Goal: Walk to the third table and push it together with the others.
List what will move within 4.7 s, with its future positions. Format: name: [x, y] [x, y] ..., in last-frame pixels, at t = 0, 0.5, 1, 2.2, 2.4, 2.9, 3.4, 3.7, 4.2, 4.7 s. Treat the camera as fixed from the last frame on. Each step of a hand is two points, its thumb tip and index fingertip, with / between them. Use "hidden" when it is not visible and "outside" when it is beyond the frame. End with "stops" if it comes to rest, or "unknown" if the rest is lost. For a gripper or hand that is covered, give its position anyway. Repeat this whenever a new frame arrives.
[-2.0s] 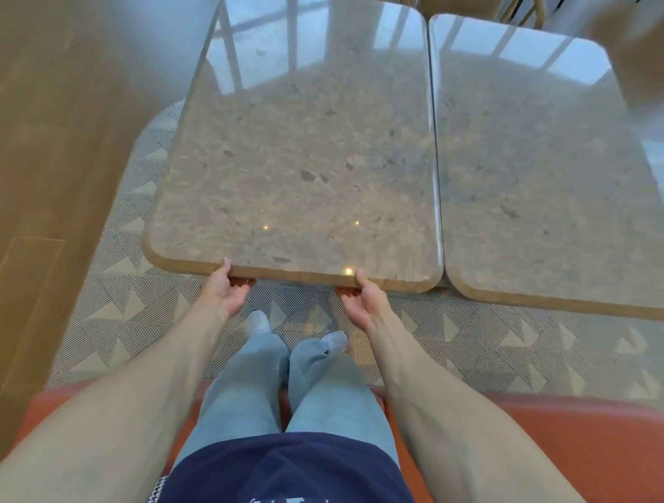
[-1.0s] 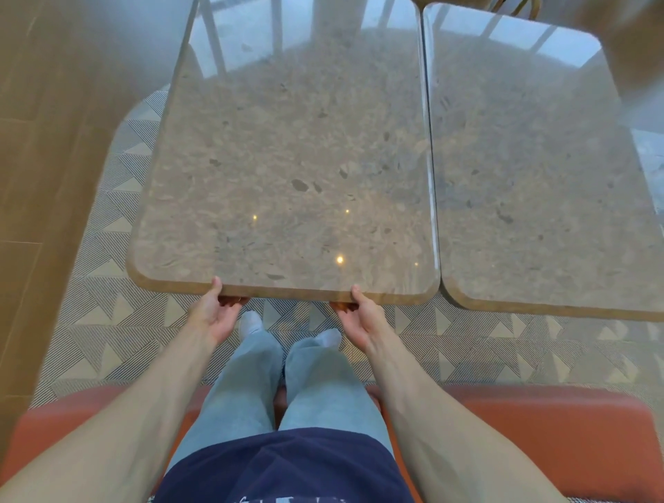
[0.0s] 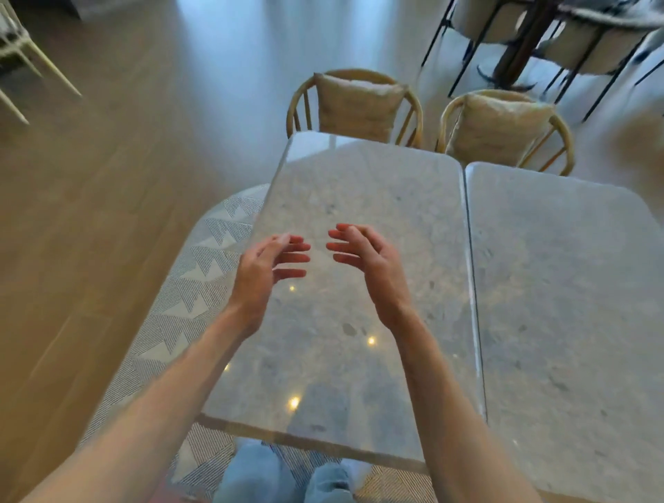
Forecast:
left hand: [280, 237]/[300, 241] [61, 127]/[103, 132] [69, 26]/[109, 42] outside outside outside outside outside outside outside
right hand: [348, 227]/[335, 227] [201, 159]/[205, 154] [142, 28]/[172, 33] outside outside outside outside outside outside outside

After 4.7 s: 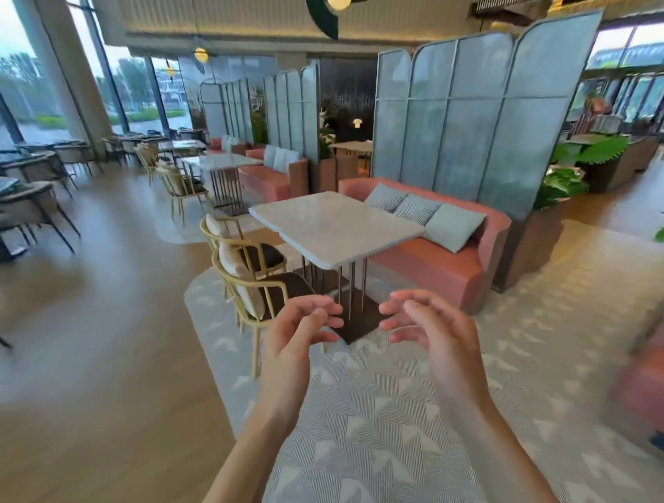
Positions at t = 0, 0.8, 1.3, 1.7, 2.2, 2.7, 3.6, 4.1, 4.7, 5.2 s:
gray marble-top table: [353, 232] [353, 232] [353, 232] [353, 232] [350, 231] [352, 232] [372, 218] [373, 228] [364, 233] [354, 239]
left hand: [321, 310]/[334, 304] [334, 197]/[340, 195] [324, 203]/[327, 201] [330, 243]/[326, 244] [330, 255]/[323, 256] [328, 258]/[323, 257] [403, 225]/[400, 226] [411, 228]/[405, 227] [411, 229]/[405, 227] [409, 216]/[407, 217]
right hand: [404, 299]/[389, 296] [359, 188]/[354, 191] [339, 192]/[337, 194] [333, 242]/[333, 242] [333, 255]/[331, 253] [333, 255]/[331, 255] [408, 226]/[407, 226] [416, 226]/[414, 226] [415, 228]/[414, 226] [417, 220]/[415, 220]

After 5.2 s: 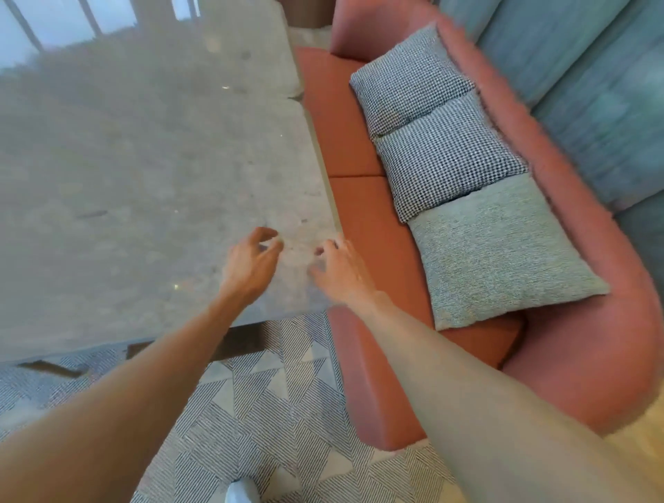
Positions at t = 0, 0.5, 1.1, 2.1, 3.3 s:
gray marble-top table: [104, 213] [104, 213] [104, 213] [104, 213] [134, 223]
left hand: [278, 240]/[279, 236] [209, 89]/[219, 84] [141, 123]/[141, 119] [302, 243]/[308, 257] [318, 238]/[313, 245]
right hand: [310, 263]/[318, 252] [261, 117]/[259, 107] [232, 99]/[229, 95] [274, 147]/[278, 147] [301, 131]/[299, 147]

